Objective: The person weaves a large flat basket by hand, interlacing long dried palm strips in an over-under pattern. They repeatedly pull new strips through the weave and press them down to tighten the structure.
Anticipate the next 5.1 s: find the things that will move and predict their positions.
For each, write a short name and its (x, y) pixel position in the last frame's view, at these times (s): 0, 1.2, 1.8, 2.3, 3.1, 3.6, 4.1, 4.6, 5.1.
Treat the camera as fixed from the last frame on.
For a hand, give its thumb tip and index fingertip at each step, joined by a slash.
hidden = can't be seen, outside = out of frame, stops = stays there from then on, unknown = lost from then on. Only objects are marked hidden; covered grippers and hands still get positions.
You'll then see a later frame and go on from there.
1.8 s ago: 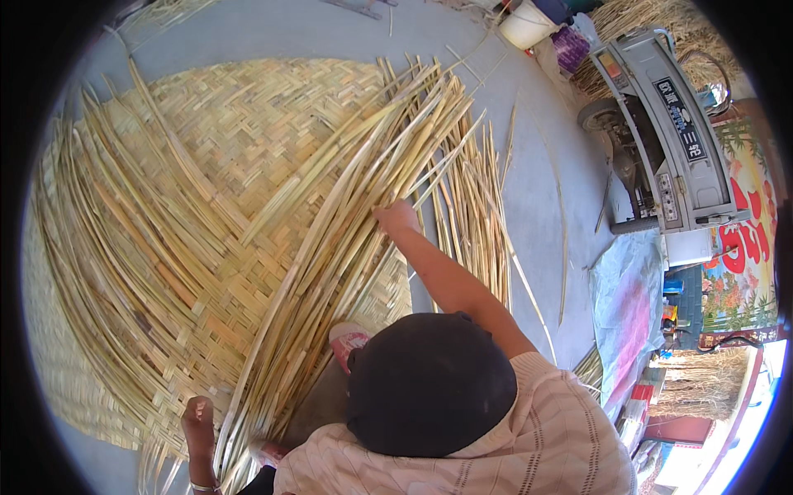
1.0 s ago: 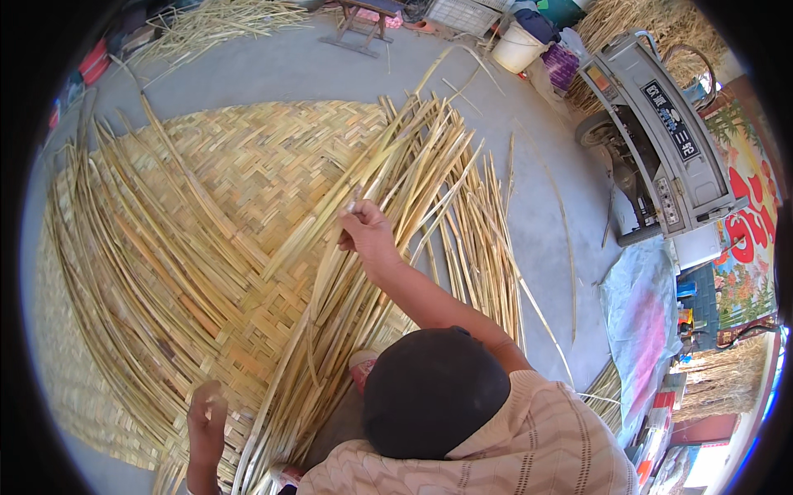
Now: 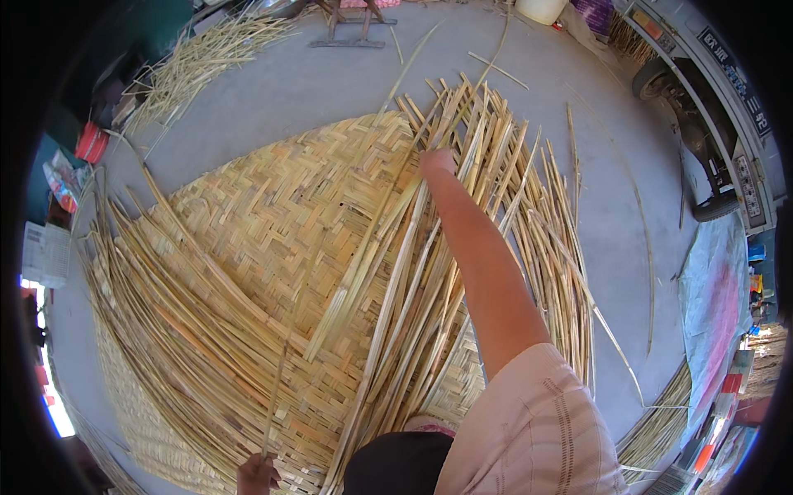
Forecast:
long dried palm strip: (299, 299) (290, 348) (290, 348) (290, 348) (290, 348) (290, 348) (305, 346) (271, 420) (280, 431)
long yellow-green palm strip: (449, 139) (324, 8) (163, 277) (339, 93) (245, 425) (290, 445) (312, 432) (272, 459) (274, 466)
left hand: (263, 460)/(269, 450) (181, 313)/(160, 280) (141, 305)/(146, 301) (72, 364)/(93, 351) outside (258, 465)/(260, 452) (276, 458)/(278, 448) (262, 461)/(262, 449) (261, 470)/(265, 463)
right hand: (425, 153)/(433, 156) (340, 30)/(332, 41) (184, 289)/(189, 273) (252, 2)/outside (263, 420)/(277, 411) (303, 434)/(320, 434) (295, 346)/(291, 340) (261, 450)/(267, 447) (268, 463)/(277, 457)

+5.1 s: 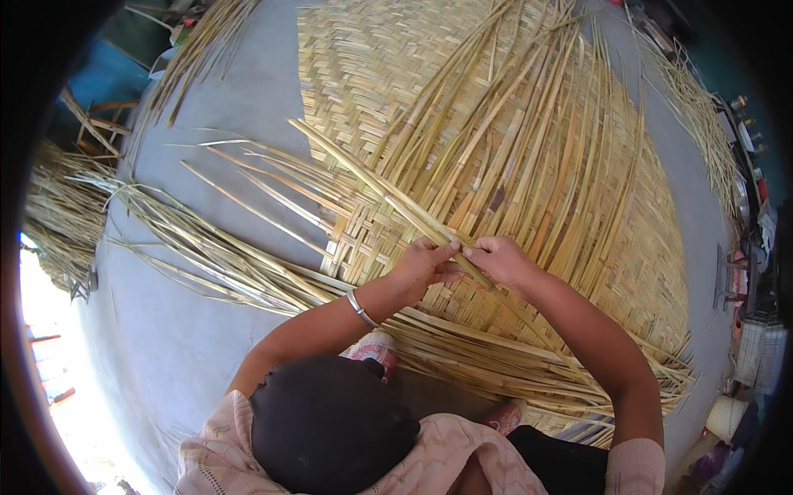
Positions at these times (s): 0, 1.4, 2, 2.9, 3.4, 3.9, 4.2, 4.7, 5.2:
long dried palm strip: (458, 243) (526, 228) (525, 230) (516, 232) (504, 220) (489, 210) (479, 207) (452, 197) (447, 197)
long yellow-green palm strip: (461, 260) (522, 236) (520, 238) (510, 234) (500, 225) (487, 213) (479, 209) (453, 199) (443, 204)
left hand: (456, 242)/(459, 245) (451, 177)/(437, 176) (453, 180)/(451, 177) (479, 196)/(468, 187) (474, 181)/(465, 182) (484, 144)/(492, 156) (477, 140)/(475, 144) (382, 132)/(388, 134) (389, 162)/(394, 161)
right hand: (465, 252)/(472, 264) (520, 226)/(522, 226) (523, 228)/(531, 228) (511, 229)/(517, 232) (502, 217)/(508, 220) (486, 205)/(493, 205) (477, 207)/(478, 200) (469, 216)/(468, 221) (469, 224)/(476, 231)

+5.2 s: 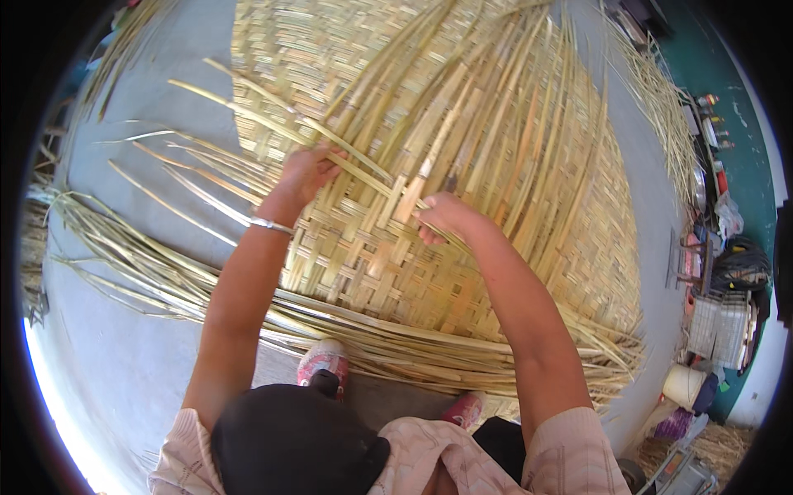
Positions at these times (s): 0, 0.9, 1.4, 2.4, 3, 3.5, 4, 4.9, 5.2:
long dried palm strip: (390, 181) (393, 192) (389, 210) (367, 194) (376, 187) (381, 187) (383, 189) (370, 182) (367, 184)
long yellow-green palm strip: (388, 193) (389, 201) (388, 221) (371, 202) (377, 198) (380, 196) (383, 199) (369, 192) (368, 195)
left hand: (326, 147)/(333, 145) (322, 154)/(330, 153) (315, 167)/(314, 158) (343, 169)/(349, 151) (348, 158)/(352, 151) (379, 164)/(373, 155) (377, 162)/(371, 158) (334, 125)/(346, 125) (343, 123)/(351, 124)
right hand: (417, 214)/(423, 221) (452, 236)/(461, 246) (427, 228)/(438, 240) (362, 195)/(372, 198) (373, 192)/(378, 198) (376, 191)/(381, 197) (377, 189)/(386, 203) (367, 196)/(375, 197) (368, 198)/(378, 200)

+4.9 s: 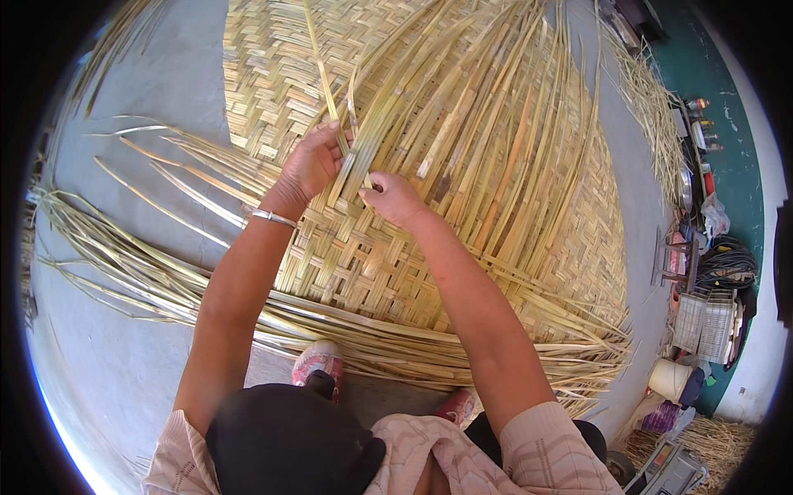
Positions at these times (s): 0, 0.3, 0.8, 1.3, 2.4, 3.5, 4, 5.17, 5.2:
long dried palm strip: (364, 181) (361, 183) (345, 189) (345, 186) (330, 164) (323, 169) (327, 178) (345, 192) (344, 193)
long yellow-green palm strip: (363, 191) (362, 194) (344, 202) (345, 200) (330, 174) (320, 178) (325, 189) (341, 204) (340, 205)
left hand: (330, 123)/(341, 122) (340, 120)/(346, 121) (301, 158)/(301, 159) (295, 149)/(292, 151) (313, 143)/(310, 140) (298, 125)/(301, 113) (263, 150)/(257, 142) (277, 158)/(282, 152) (278, 157)/(282, 151)
right hand: (360, 195)/(368, 195) (361, 196)/(371, 198) (361, 200)/(368, 196) (364, 199)/(372, 192) (323, 169)/(330, 169) (324, 179)/(326, 174) (342, 197)/(335, 179) (366, 225)/(360, 197) (366, 224)/(359, 196)

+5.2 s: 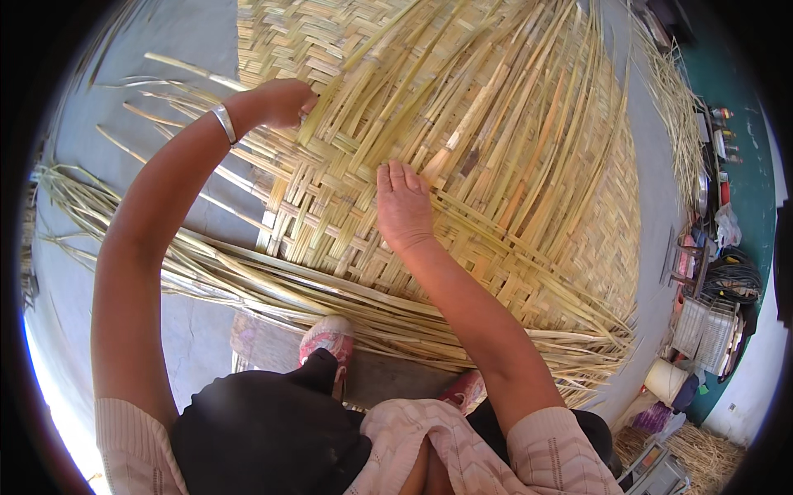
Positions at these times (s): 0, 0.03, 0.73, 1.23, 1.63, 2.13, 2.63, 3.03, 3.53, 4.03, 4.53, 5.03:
long dried palm strip: (365, 158) (364, 159) (357, 142) (368, 140) (367, 141) (363, 141) (360, 139) (364, 136) (363, 134) (357, 144) (390, 165) (447, 195)
long yellow-green palm strip: (361, 171) (359, 172) (352, 156) (361, 154) (362, 156) (357, 155) (355, 156) (358, 155) (358, 154) (353, 160) (386, 178) (443, 202)
left hand: (293, 120)/(298, 113) (294, 119)/(299, 112) (304, 110)/(306, 106) (304, 111)/(302, 100) (300, 110)/(309, 99) (296, 113)/(302, 104) (296, 113)/(297, 109) (297, 105)/(295, 104) (308, 97)/(306, 95) (290, 121)/(296, 111) (336, 145)/(347, 107) (371, 194)/(387, 154)
right hand: (386, 194)/(382, 164) (386, 194)/(381, 163) (385, 175)/(368, 141) (390, 138)/(397, 139) (393, 145)/(401, 143) (385, 148)/(396, 143) (388, 167)/(389, 157) (389, 162)/(392, 153) (389, 165)/(394, 154) (383, 165)/(392, 154) (423, 176)/(429, 161) (500, 229)/(494, 228)

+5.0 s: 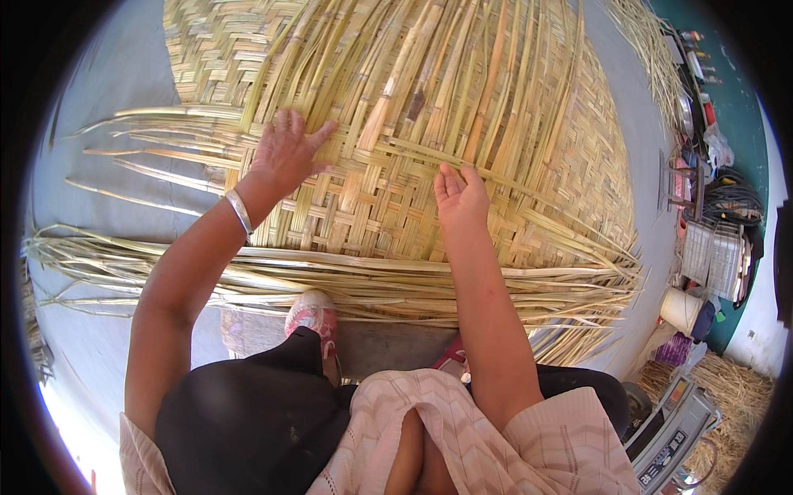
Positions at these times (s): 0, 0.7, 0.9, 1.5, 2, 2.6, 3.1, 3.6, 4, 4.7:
long dried palm strip: (403, 145) (420, 153) (439, 164) (416, 119) (415, 110) (402, 107) (400, 96) stops
long yellow-green palm strip: (400, 153) (417, 162) (437, 171) (412, 127) (410, 117) (399, 113) (396, 102) stops
orange and yellow palm strip bunch: (484, 97) (484, 97) (484, 97) (484, 97) (479, 108) (494, 113) (505, 102) (476, 86) (471, 84) (468, 79)
left hand: (323, 162)/(331, 119) (366, 135)/(384, 123) (414, 165)/(411, 157) (408, 133)/(398, 135) (407, 128)/(403, 118) (406, 117)/(394, 116) (400, 113)/(390, 101) (411, 115)/(402, 108) stops
right hand: (467, 168)/(461, 169) (470, 172)/(465, 173) (480, 182)/(469, 177) (481, 62)/(489, 62) (465, 119)/(468, 131) (469, 110)/(470, 109) (505, 83)/(470, 83) (461, 76)/(445, 88) (455, 77)/(447, 81) (450, 69)/(440, 78)

